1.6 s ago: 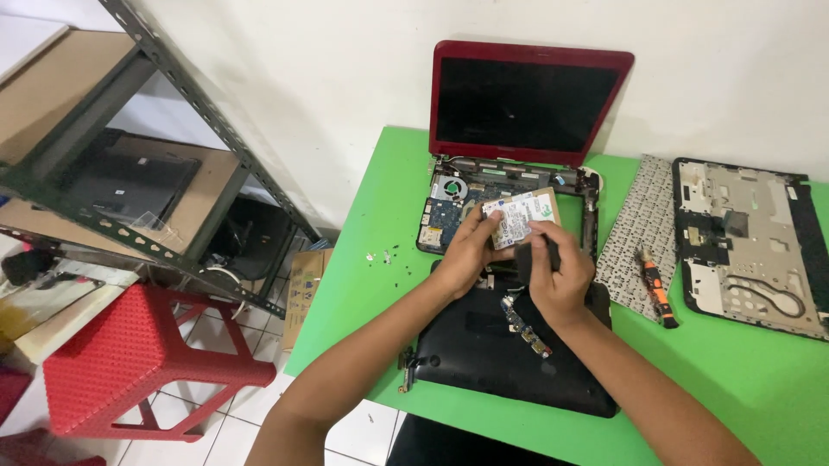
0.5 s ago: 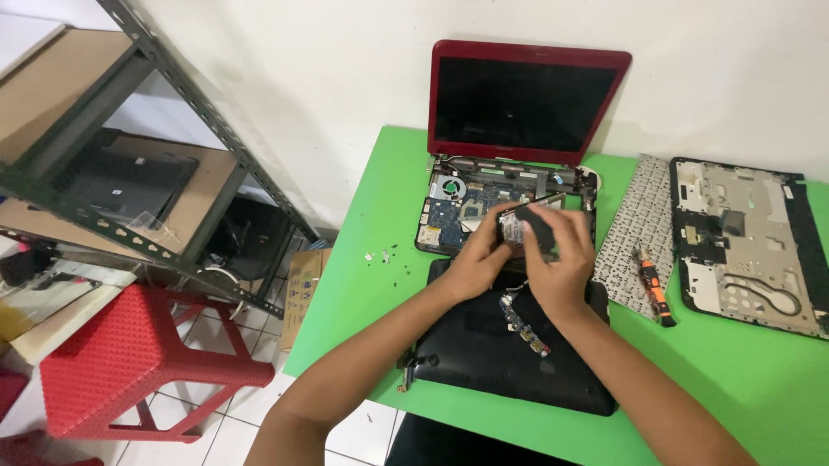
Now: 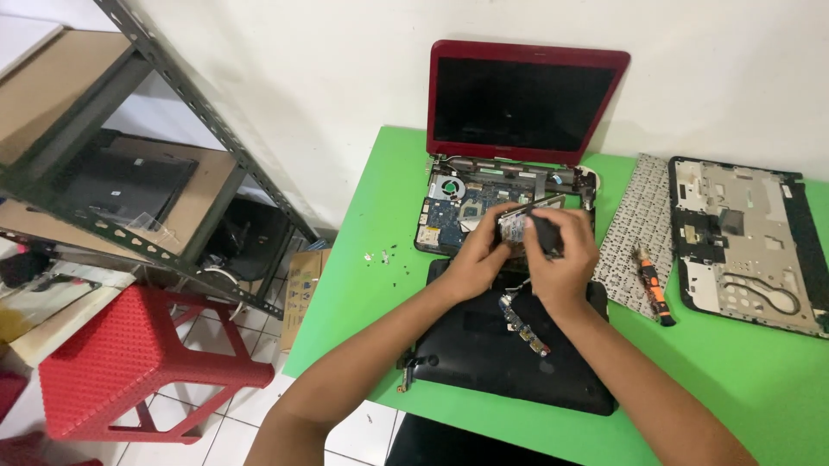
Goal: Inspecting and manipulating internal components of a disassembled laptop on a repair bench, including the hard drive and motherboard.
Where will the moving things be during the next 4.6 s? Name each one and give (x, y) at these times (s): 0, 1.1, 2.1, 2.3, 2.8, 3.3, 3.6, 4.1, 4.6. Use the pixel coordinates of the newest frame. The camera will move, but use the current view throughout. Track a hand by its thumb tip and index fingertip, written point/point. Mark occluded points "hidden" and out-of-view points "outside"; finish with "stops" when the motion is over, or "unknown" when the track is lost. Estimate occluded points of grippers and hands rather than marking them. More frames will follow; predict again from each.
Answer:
laptop hard drive with white label: (526, 220) (520, 211) (503, 211) (511, 226) (509, 213) (506, 212) (510, 229) (510, 231) (504, 214)
black handheld tool: (547, 234) (520, 245) (543, 232) (556, 229) (552, 228) (522, 238) (537, 235) (537, 237) (518, 246)
left hand: (504, 243)/(518, 209) (489, 212)/(509, 202) (472, 201)/(489, 195) (490, 213)/(507, 209) (484, 208)/(505, 199) (477, 203)/(494, 199) (491, 214)/(507, 213) (495, 211)/(515, 209) (473, 202)/(496, 201)
right hand: (531, 216)/(533, 211) (507, 232)/(506, 224) (533, 216)/(534, 211) (546, 209)/(546, 205) (538, 211)/(543, 208) (510, 227)/(513, 220) (525, 217)/(526, 210) (525, 216)/(525, 211) (506, 233)/(508, 228)

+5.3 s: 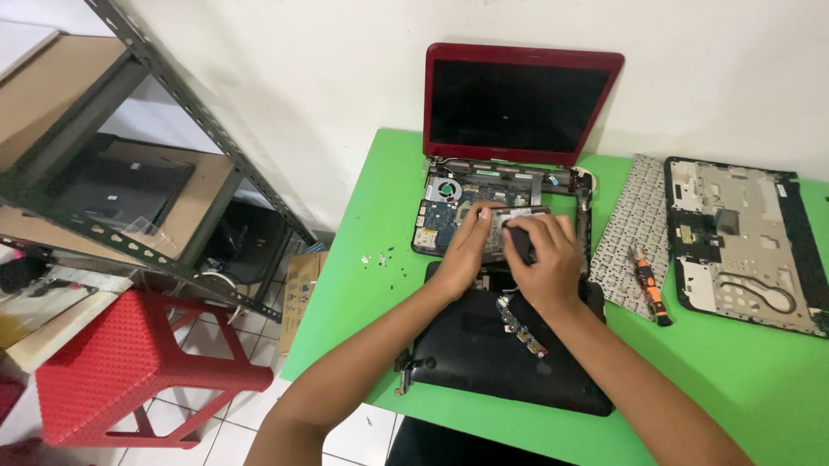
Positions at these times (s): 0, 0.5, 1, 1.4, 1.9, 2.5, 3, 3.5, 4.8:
black handheld tool: (521, 243) (511, 253) (509, 251) (513, 248) (506, 255) (511, 252) (495, 266) (520, 247) (519, 248)
left hand: (488, 209)/(511, 209) (484, 209)/(512, 211) (481, 209)/(504, 210) (481, 208)/(501, 207) (472, 205)/(504, 206) (484, 210)/(521, 211) (476, 204)/(506, 193) (505, 214)/(528, 204) (497, 216)/(524, 206)
right hand: (511, 228)/(508, 222) (498, 241)/(497, 232) (499, 240)/(495, 232) (500, 235)/(499, 227) (492, 242)/(491, 235) (498, 235)/(497, 230) (479, 253)/(486, 249) (508, 228)/(508, 222) (504, 232)/(506, 226)

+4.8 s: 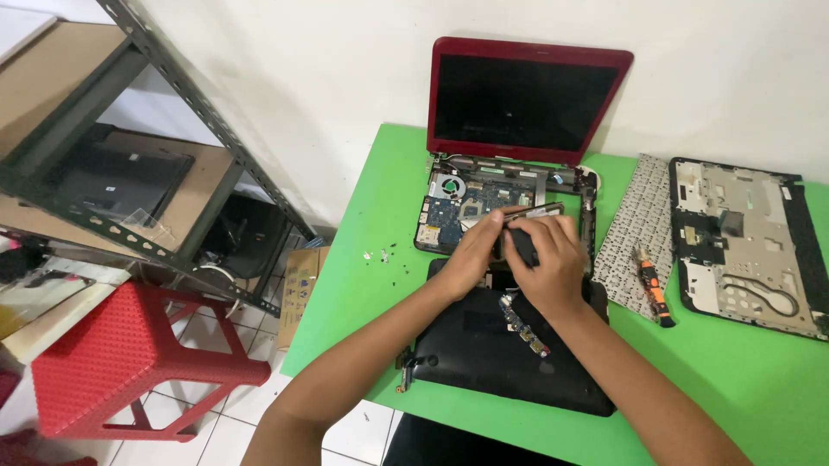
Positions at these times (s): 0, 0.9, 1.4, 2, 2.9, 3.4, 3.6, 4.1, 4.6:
laptop hard drive with white label: (528, 216) (522, 212) (511, 209) (511, 212) (517, 219) stops
black handheld tool: (523, 246) (519, 248) (515, 249) (514, 248) (546, 237) (532, 246) (532, 245) (532, 244) (538, 237)
left hand: (502, 214)/(529, 204) (492, 209)/(520, 198) (475, 199)/(504, 191) (483, 198)/(510, 192) (504, 229)/(521, 201) (508, 235)/(528, 208) stops
right hand: (509, 230)/(511, 224) (505, 232)/(508, 228) (502, 235)/(505, 231) (501, 236)/(504, 230) (533, 217)/(536, 213) (513, 228)/(516, 220) (514, 229)/(518, 220) (516, 227)/(515, 219) (526, 221)/(526, 215)

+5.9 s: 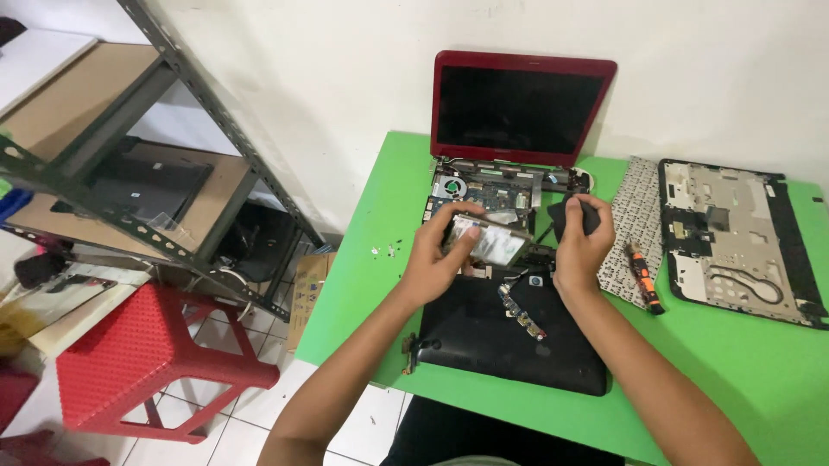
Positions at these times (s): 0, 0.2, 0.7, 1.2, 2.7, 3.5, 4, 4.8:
laptop hard drive with white label: (488, 241) (477, 294) (482, 311) (487, 318) stops
silver metal hard drive caddy: hidden (495, 235) (495, 235) (498, 233) (499, 217) (503, 212) stops
black handheld tool: (570, 219) (567, 219) (565, 222) (559, 221) (537, 223) (526, 236) (537, 228) (524, 235)
left hand: (474, 230)/(481, 214) (475, 282)/(474, 245) (482, 295)/(469, 274) (485, 252)/(478, 230) (495, 230)/(502, 210) (490, 225)/(500, 212) (486, 219)/(504, 216) (480, 224)/(498, 223)
right hand: (573, 199)/(576, 197) (569, 199)/(572, 198) (565, 204)/(564, 201) (552, 203)/(553, 201) (521, 209)/(527, 201) (505, 224)/(511, 215) (522, 212)/(524, 204) (506, 222)/(508, 212)

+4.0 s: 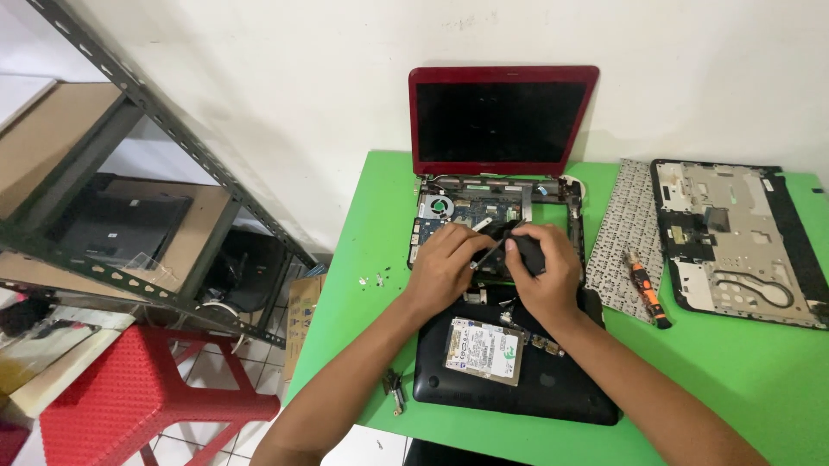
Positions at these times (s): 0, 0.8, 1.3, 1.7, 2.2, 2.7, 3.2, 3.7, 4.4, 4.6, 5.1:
black handheld tool: (528, 254) (516, 262) (518, 261) (523, 252) (509, 271) (511, 265) (512, 264) (516, 262) (517, 261) (526, 253) (531, 251)
left hand: (474, 247)/(493, 243) (468, 251)/(488, 251) (462, 246)/(480, 252) (488, 250)/(490, 247) (477, 244)/(478, 240) (470, 238)/(472, 233) (462, 239)/(464, 231) (461, 240)/(463, 232) (467, 240)/(468, 234) (482, 250)/(482, 241) (481, 251)/(479, 245)
right hand: (511, 238)/(513, 230) (496, 249)/(497, 239) (499, 249)/(499, 242) (507, 243)/(510, 229) (494, 258)/(481, 236) (501, 252)/(489, 223) (498, 253)/(496, 217) (501, 253)/(507, 213) (501, 250)/(501, 220) (506, 241)/(508, 220) (512, 237)/(515, 225)

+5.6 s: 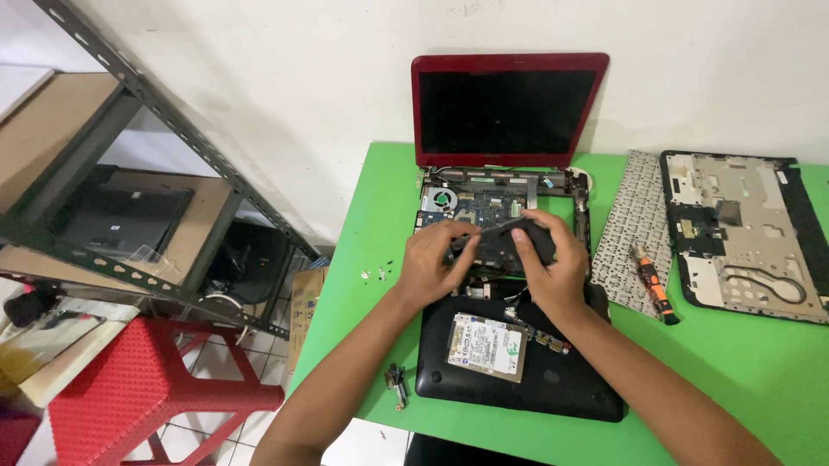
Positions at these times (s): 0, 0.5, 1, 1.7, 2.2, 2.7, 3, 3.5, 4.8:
silver metal hard drive caddy: (495, 241) (498, 239) (500, 231) (493, 224) (543, 186) (561, 192) (566, 180) (559, 191) (571, 186)
black handheld tool: (540, 242) (545, 243) (541, 240) (539, 247) (568, 226) (570, 227) (571, 224) (565, 228) (572, 226)
left hand: (476, 238)/(479, 232) (475, 236)/(483, 232) (476, 236)/(483, 239) (478, 231)/(474, 234) (439, 214)/(434, 192) (445, 219)/(445, 200) (447, 218)/(450, 205) (435, 191)/(439, 174) (444, 187)/(442, 180)
right hand: (517, 229)/(522, 212) (525, 224)/(523, 221) (522, 225)/(522, 207) (513, 229)/(511, 220) (569, 200)/(571, 211) (580, 207)/(581, 221) (584, 208)/(583, 220) (577, 212)/(577, 220) (584, 209)/(584, 218)

